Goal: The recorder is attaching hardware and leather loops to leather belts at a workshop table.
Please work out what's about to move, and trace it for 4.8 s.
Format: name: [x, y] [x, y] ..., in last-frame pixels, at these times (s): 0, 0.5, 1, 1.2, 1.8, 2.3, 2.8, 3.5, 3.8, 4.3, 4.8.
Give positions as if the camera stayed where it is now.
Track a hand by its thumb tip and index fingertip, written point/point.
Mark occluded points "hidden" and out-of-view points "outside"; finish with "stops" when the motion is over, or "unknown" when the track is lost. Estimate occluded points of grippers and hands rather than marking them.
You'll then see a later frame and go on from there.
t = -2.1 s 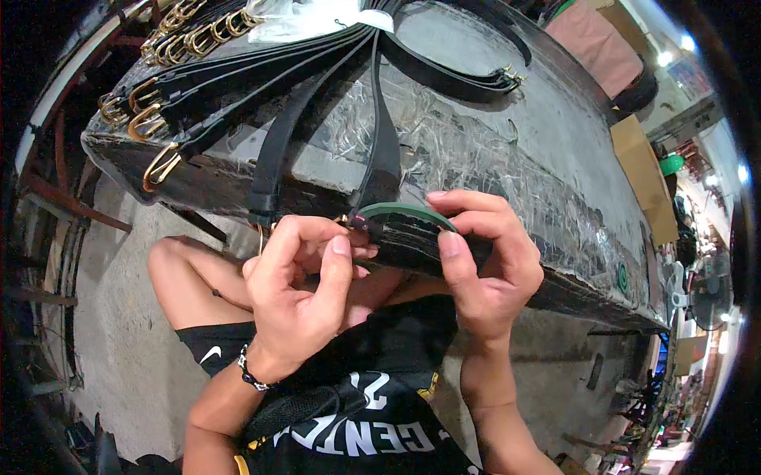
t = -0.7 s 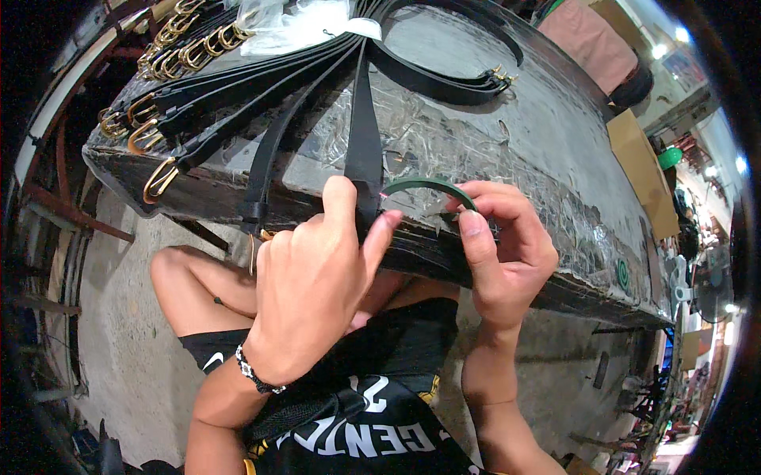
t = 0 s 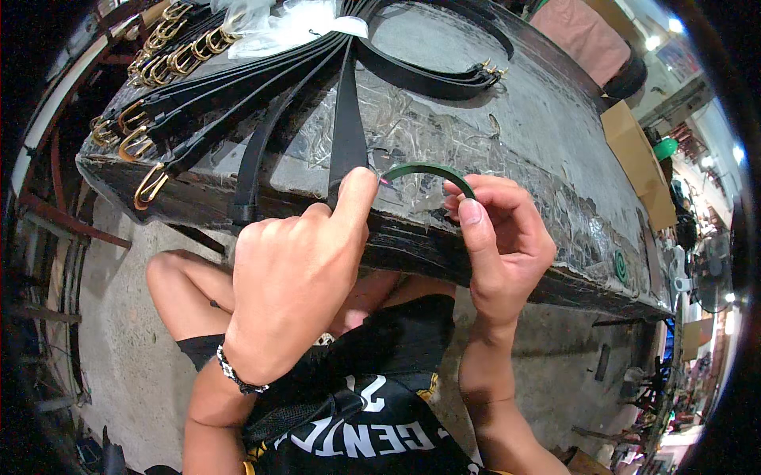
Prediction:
curved green mosquito coil piece with glowing tip: [430, 169] [415, 183] [416, 182] [423, 174] [390, 175] [386, 175] [435, 197] [412, 219] [411, 217] [506, 218] [444, 215]
black leather belt with gold buckle: [348, 125] [349, 131] [350, 134] [356, 135] [357, 138] [355, 140] [357, 145] [359, 149] [358, 149] [364, 135] [324, 134]
left hand: [349, 211]/[340, 200] [346, 212]/[336, 207] [342, 208]/[334, 206] [350, 213]/[322, 216] [350, 213]/[322, 214] [346, 213]/[323, 212] [337, 230]/[331, 214] [338, 241]/[332, 233] [336, 241]/[330, 234] [355, 210]/[395, 260] [338, 233]/[300, 254]
right hand: [467, 202]/[468, 197] [449, 211]/[453, 204] [451, 208]/[455, 203] [459, 205]/[463, 199] [427, 202]/[432, 194] [424, 201]/[429, 193] [466, 225]/[470, 218] [446, 239]/[453, 233] [445, 239]/[452, 231] [534, 244]/[527, 228] [481, 231]/[484, 221]

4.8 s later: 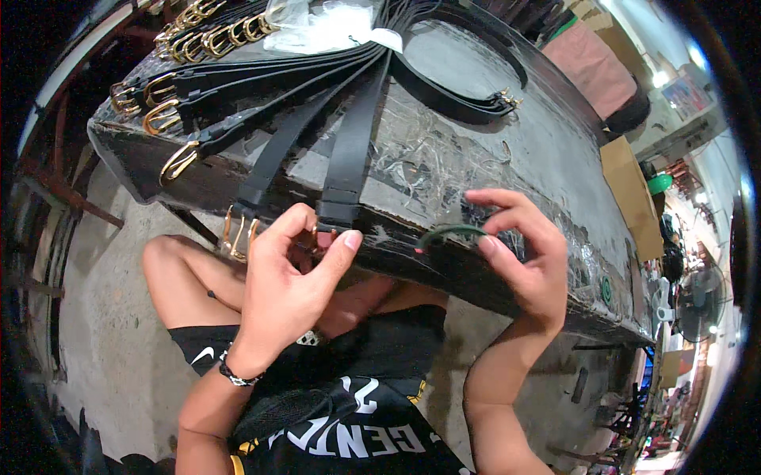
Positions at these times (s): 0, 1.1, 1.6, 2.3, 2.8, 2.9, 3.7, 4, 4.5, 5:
curved green mosquito coil piece with glowing tip: [455, 229] [428, 177] [383, 164] [374, 168] [378, 168] [402, 163] [406, 173] [405, 173] [422, 167] [432, 184]
black leather belt with gold buckle: [356, 140] [345, 133] [345, 133] [344, 136] [344, 137] [341, 135] [344, 137] [345, 138] [344, 137] [338, 142]
left hand: [358, 236]/[318, 253] [347, 207]/[327, 185] [315, 192]/[325, 192] [309, 189]/[324, 195] [312, 191]/[319, 198] [338, 201]/[318, 199] unknown
right hand: [488, 247]/[491, 239] [465, 202]/[464, 194] [416, 193]/[421, 186] [409, 196]/[412, 188] [415, 195]/[417, 187] [433, 196]/[437, 187] [439, 204]/[442, 196] [434, 203]/[440, 198] [455, 201]/[460, 195] [467, 215]/[467, 206]

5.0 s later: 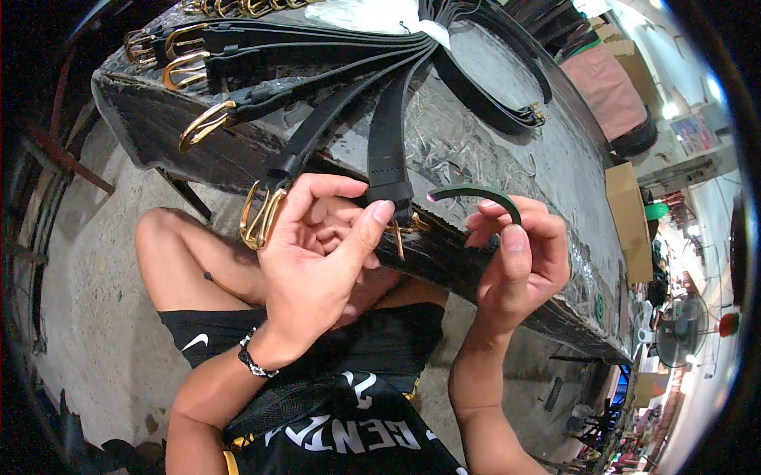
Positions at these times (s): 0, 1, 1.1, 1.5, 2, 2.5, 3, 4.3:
curved green mosquito coil piece with glowing tip: [480, 191] [417, 213] [414, 214] [412, 215] [432, 190] [468, 235] [481, 214] [499, 214]
left hand: [385, 218]/[361, 187] [340, 230]/[339, 223] [339, 230]/[338, 222] [342, 229]/[339, 220] [375, 251]/[353, 218] [362, 227]/[364, 215] [367, 221]/[367, 211] [401, 236]/[376, 223]
right hand: [512, 228]/[511, 218] [444, 233]/[450, 222] [443, 234]/[449, 221] [437, 236]/[446, 222] [467, 226]/[475, 206] [503, 232]/[503, 223] [508, 234]/[509, 220] [534, 236]/[527, 220]

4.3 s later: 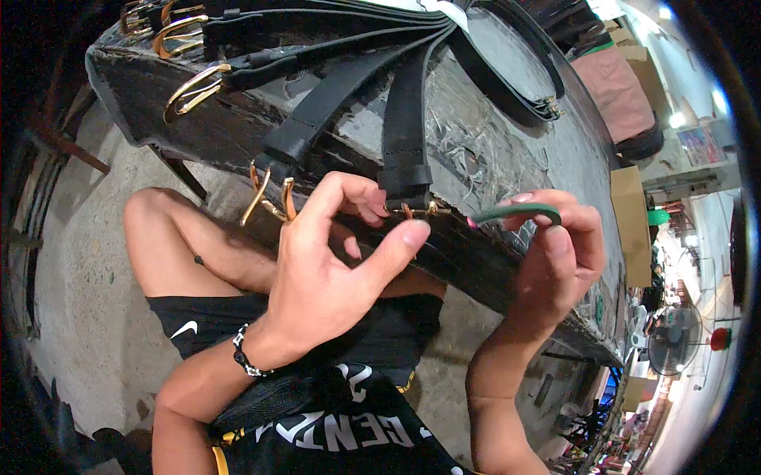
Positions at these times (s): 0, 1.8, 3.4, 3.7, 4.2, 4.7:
curved green mosquito coil piece with glowing tip: [518, 209] [445, 205] [572, 187] [577, 190] [595, 184] [611, 200]
black leather belt with gold buckle: [404, 113] [423, 122] [321, 39] [312, 33] [355, 32] [335, 48]
left hand: [412, 225]/[384, 209] [398, 237]/[374, 248] [268, 127]/[316, 96] [158, 71]/[245, 30] [287, 29]/outside [540, 117]/[542, 106]
right hand: [554, 236]/[546, 218] [476, 225]/[487, 212] [580, 218]/[573, 216] [580, 216]/[572, 214] [592, 214]/[582, 212] [602, 228]/[593, 220]

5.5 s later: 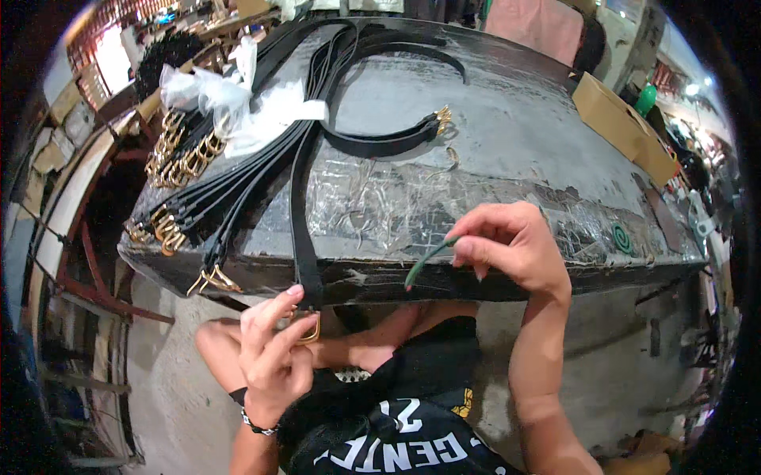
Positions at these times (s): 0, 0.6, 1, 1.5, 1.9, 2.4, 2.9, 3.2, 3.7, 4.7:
curved green mosquito coil piece with glowing tip: [428, 254] [393, 269] [390, 249] [357, 242] [345, 265] [345, 247] [356, 240] [354, 245] [344, 264] [342, 262]
left hand: [298, 344]/[307, 322] [292, 303]/[284, 301] [303, 304]/[294, 292] [308, 293]/[302, 287] [303, 303]/[298, 298] [320, 286]/[304, 274] [317, 299]/[289, 283] [311, 289]/[304, 283] [308, 298]/[304, 298] [308, 300]/[304, 298]
right hand: [462, 236]/[456, 233] [419, 254]/[422, 246] [413, 240]/[414, 235] [389, 258]/[390, 248] [377, 275]/[378, 265] [376, 263]/[380, 256] [386, 260]/[389, 253] [386, 263]/[388, 255] [376, 274]/[379, 267] [372, 273]/[374, 266]

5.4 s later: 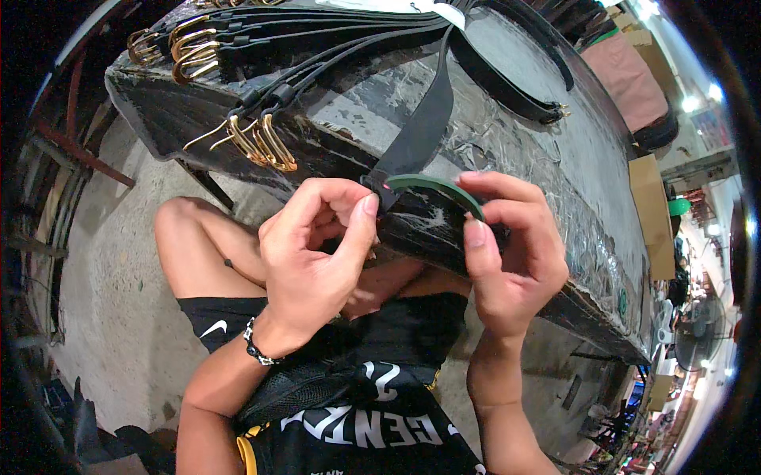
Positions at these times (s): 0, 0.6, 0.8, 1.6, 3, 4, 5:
curved green mosquito coil piece with glowing tip: [438, 184] [419, 178] [417, 178] [441, 194] [431, 201] [399, 203] [503, 210]
black leather belt with gold buckle: [429, 121] [426, 120] [426, 121] [423, 135] [426, 135] [421, 135] [401, 104]
left hand: [371, 205]/[366, 198] [366, 209]/[362, 203] [364, 211]/[358, 205] [378, 249]/[343, 223] [349, 223]/[320, 197] [321, 225]/[324, 224] [364, 223]/[352, 207]
right hand: [471, 218]/[481, 212] [454, 214]/[463, 206] [452, 213]/[462, 206] [473, 231]/[479, 222] [464, 236]/[474, 224] [440, 232]/[450, 219] [532, 232]/[542, 220]

